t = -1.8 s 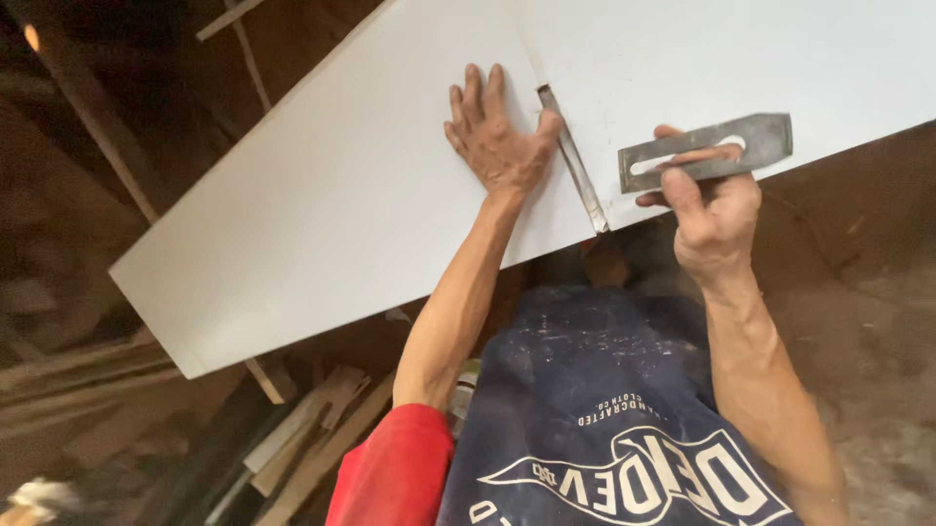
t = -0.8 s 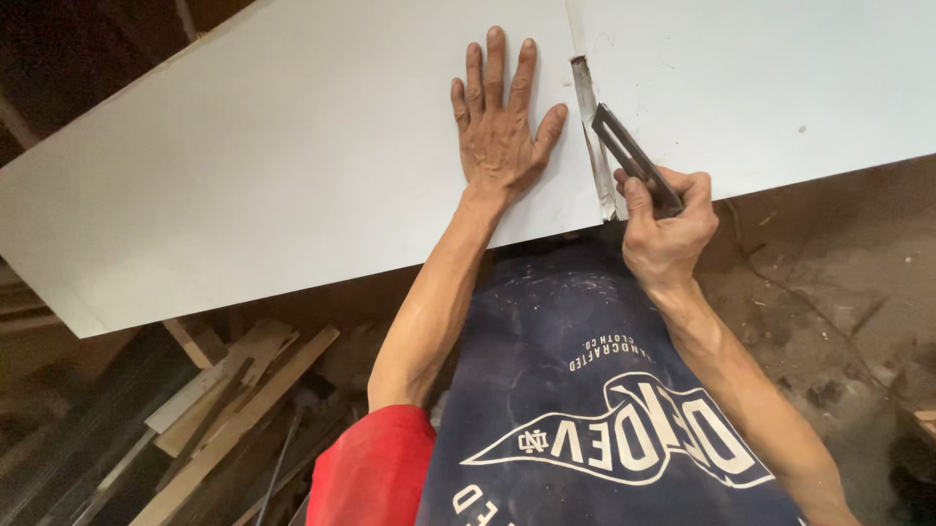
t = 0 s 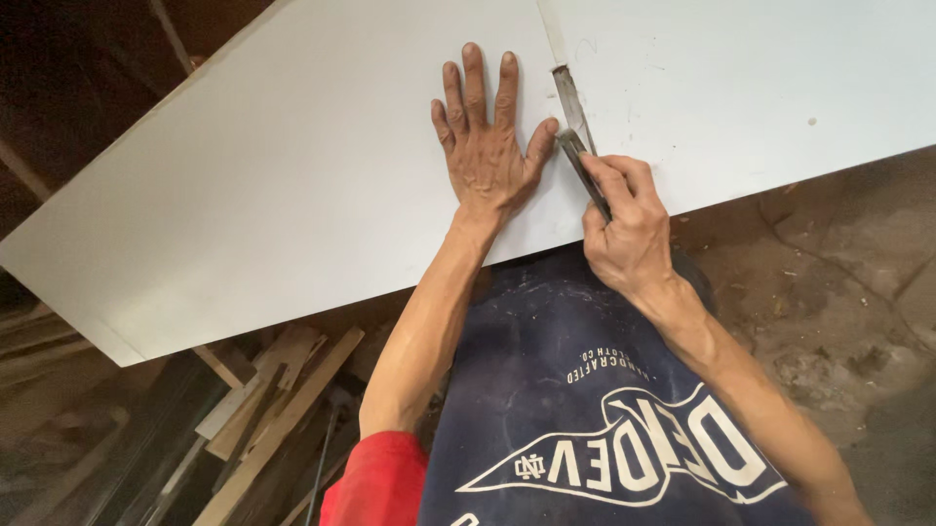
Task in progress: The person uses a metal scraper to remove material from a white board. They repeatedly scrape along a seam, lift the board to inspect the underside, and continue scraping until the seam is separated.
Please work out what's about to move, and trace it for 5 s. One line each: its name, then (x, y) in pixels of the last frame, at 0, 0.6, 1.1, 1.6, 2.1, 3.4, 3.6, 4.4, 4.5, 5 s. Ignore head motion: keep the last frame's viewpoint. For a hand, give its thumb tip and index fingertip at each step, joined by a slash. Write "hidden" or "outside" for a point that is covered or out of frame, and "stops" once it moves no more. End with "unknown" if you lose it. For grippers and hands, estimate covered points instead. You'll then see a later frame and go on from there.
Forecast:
slotted metal scraper blade: (585, 172) (579, 151) (580, 149) (579, 151) (575, 148) (583, 128) (577, 134) (568, 119) stops
left hand: (556, 123)/(510, 59) (558, 118)/(513, 53) (554, 115)/(512, 53) (552, 110)/(515, 50) (548, 112)/(519, 59) (547, 107)/(515, 49) (546, 103)/(516, 46) (548, 93)/(498, 35) stops
right hand: (605, 203)/(590, 155) (589, 182)/(580, 133) (594, 177)/(582, 129) (589, 182)/(580, 135) (585, 179)/(574, 135) (594, 165)/(584, 118) (589, 167)/(578, 120) (581, 152)/(569, 107) (581, 150)/(566, 102) (579, 147)/(568, 99)

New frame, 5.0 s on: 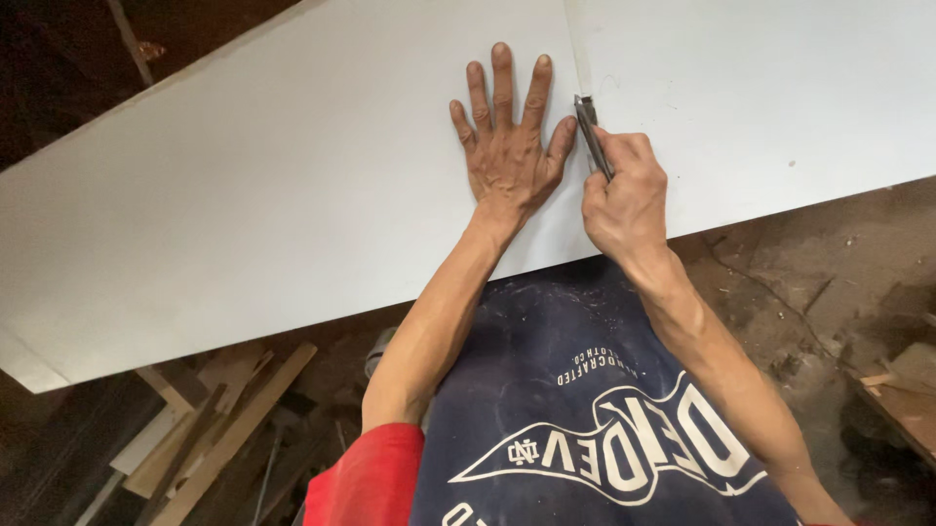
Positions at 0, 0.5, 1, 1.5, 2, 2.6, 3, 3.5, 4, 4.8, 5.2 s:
long white board: (563, 99) (563, 99) (563, 99) (557, 115) (566, 145) outside outside outside outside outside (529, 21)
slotted metal scraper blade: (594, 140) (709, 174) (775, 214) (792, 195) outside outside outside outside outside (738, 84) (739, 138)
left hand: (574, 122)/(546, 61) (584, 110)/(552, 27) (587, 261)/(588, 214) (563, 234)/(569, 211) (539, 272)/(553, 216) unknown
right hand: (606, 173)/(598, 127) (702, 216)/(708, 170) (719, 238)/(753, 219) (728, 201)/(765, 176) (893, 250)/outside outside outside outside outside (686, 36)/(702, 51) (674, 115)/(700, 128)

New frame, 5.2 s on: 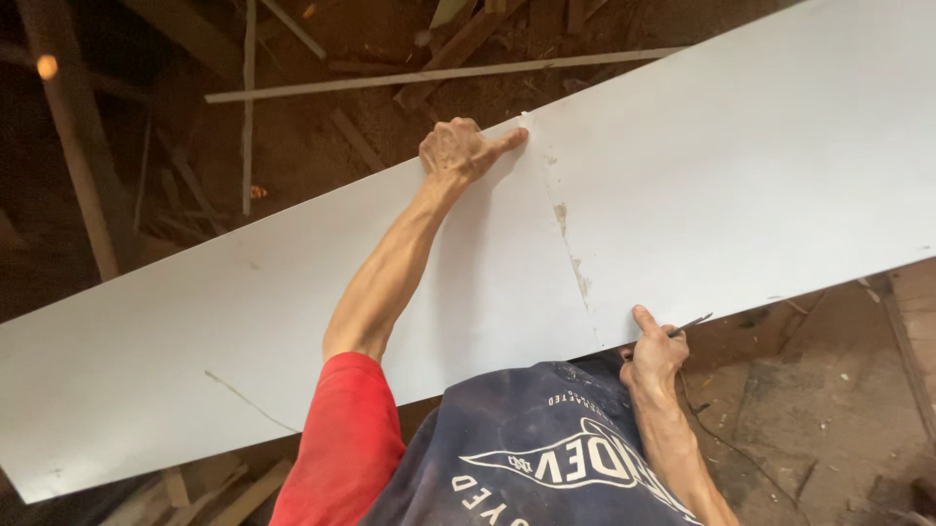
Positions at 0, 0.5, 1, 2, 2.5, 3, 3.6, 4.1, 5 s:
slotted metal scraper blade: (683, 329) (680, 325) (607, 233) (633, 171) (638, 173) (643, 177) (579, 132) (556, 130) (548, 139)
left hand: (526, 133)/(473, 156) (525, 148)/(484, 172) (543, 189)/(522, 183) (536, 169)/(494, 130) (544, 197)/(499, 161) (554, 223)/(504, 185) (522, 161)/(480, 150) (523, 158)/(471, 138) (522, 155)/(471, 136)
right hand: (639, 308)/(658, 318) (641, 311)/(654, 317) (594, 254)/(624, 223) (613, 181)/(607, 184) (620, 184)/(613, 185) (624, 187)/(617, 187) (551, 145)/(561, 142) (535, 133)/(544, 135) (528, 148)/(534, 150)

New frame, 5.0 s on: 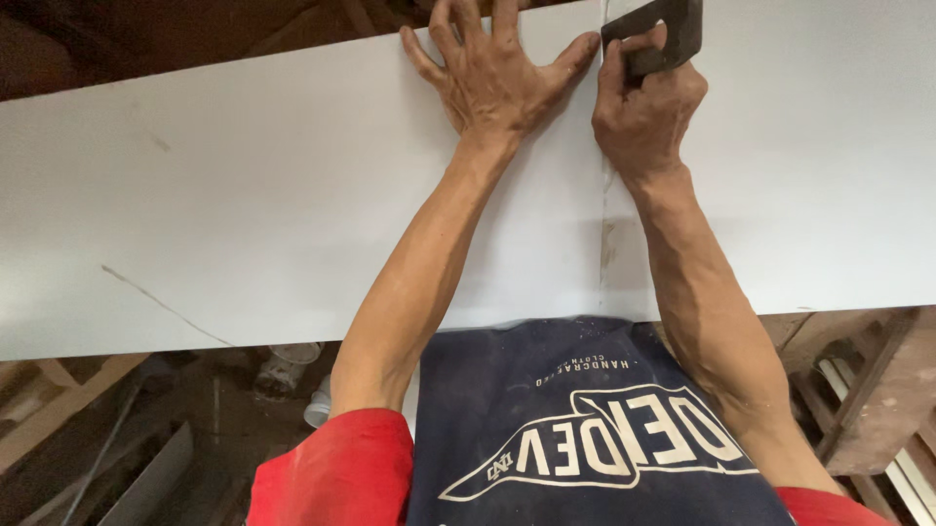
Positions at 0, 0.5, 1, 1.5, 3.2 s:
slotted metal scraper blade: (658, 32) (678, 28) (682, 4) (659, 15) (673, 65)
left hand: (595, 42)/outside (593, 45)/outside (589, 46)/(522, 3) (590, 45)/outside unknown
right hand: (616, 37)/(624, 46) (627, 44)/(636, 50) (627, 10)/(638, 17) (611, 29)/(621, 36) (627, 73)/(637, 84)

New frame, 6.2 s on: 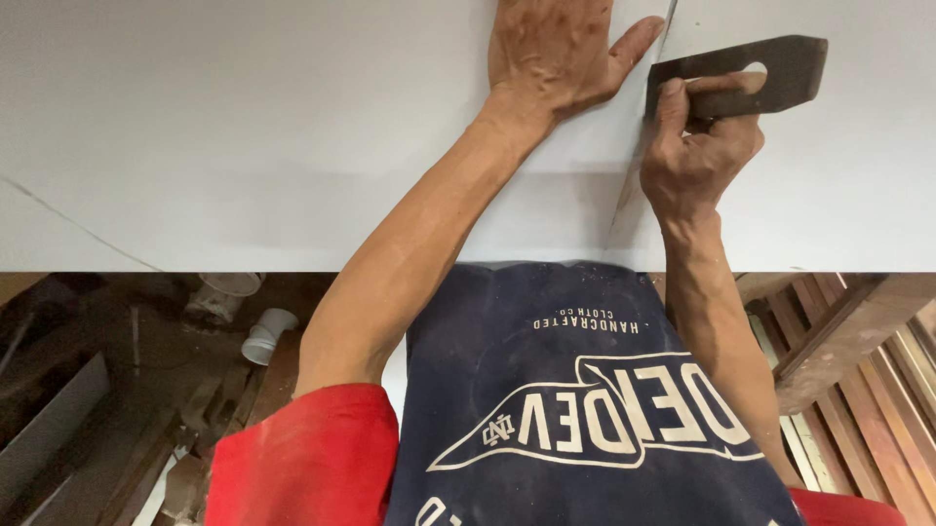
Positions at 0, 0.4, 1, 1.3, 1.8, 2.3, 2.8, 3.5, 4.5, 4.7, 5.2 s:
slotted metal scraper blade: (736, 79) (704, 49) outside outside outside outside (756, 77) (779, 317) hidden hidden hidden
right hand: (676, 77)/(686, 87) (657, 80)/(671, 78) outside outside outside outside (720, 91)/(703, 96) (782, 326)/(764, 309) (664, 180)/(661, 174) (631, 231)/(623, 222) (819, 2)/outside

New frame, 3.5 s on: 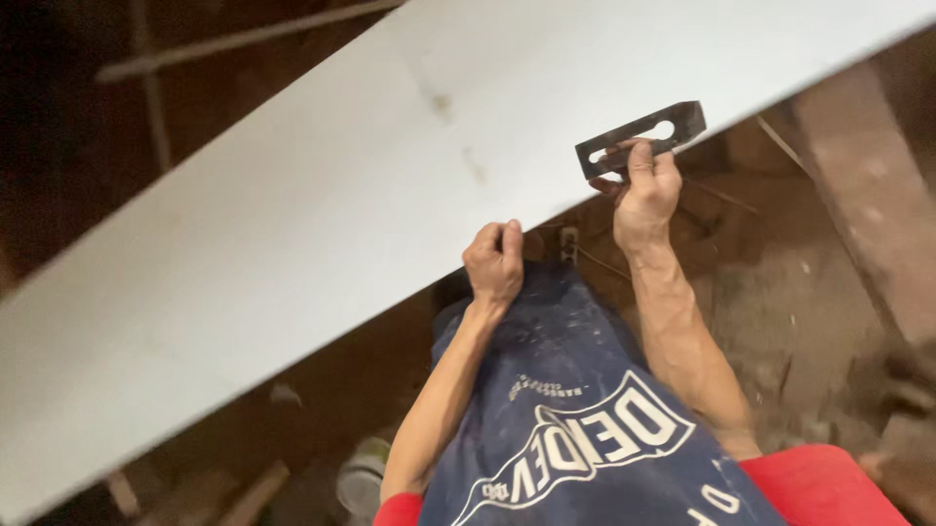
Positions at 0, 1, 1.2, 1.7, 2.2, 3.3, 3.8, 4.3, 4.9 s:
long white board: (461, 131) (461, 131) (461, 131) (471, 115) (474, 115) (420, 64) (236, 259) (311, 241) (192, 198)
left hand: (513, 222)/(510, 237) (604, 238)/(598, 246) (529, 233)/(536, 239) (479, 226)/(491, 223) (474, 211)/(493, 205) (381, 203)/(412, 170) (198, 353)/(271, 281) (144, 341)/(234, 279) outside
right hand: (645, 142)/(628, 143) (630, 184)/(630, 183) (609, 221)/(604, 223) outside outside outside outside outside/(473, 472) outside/(560, 382)

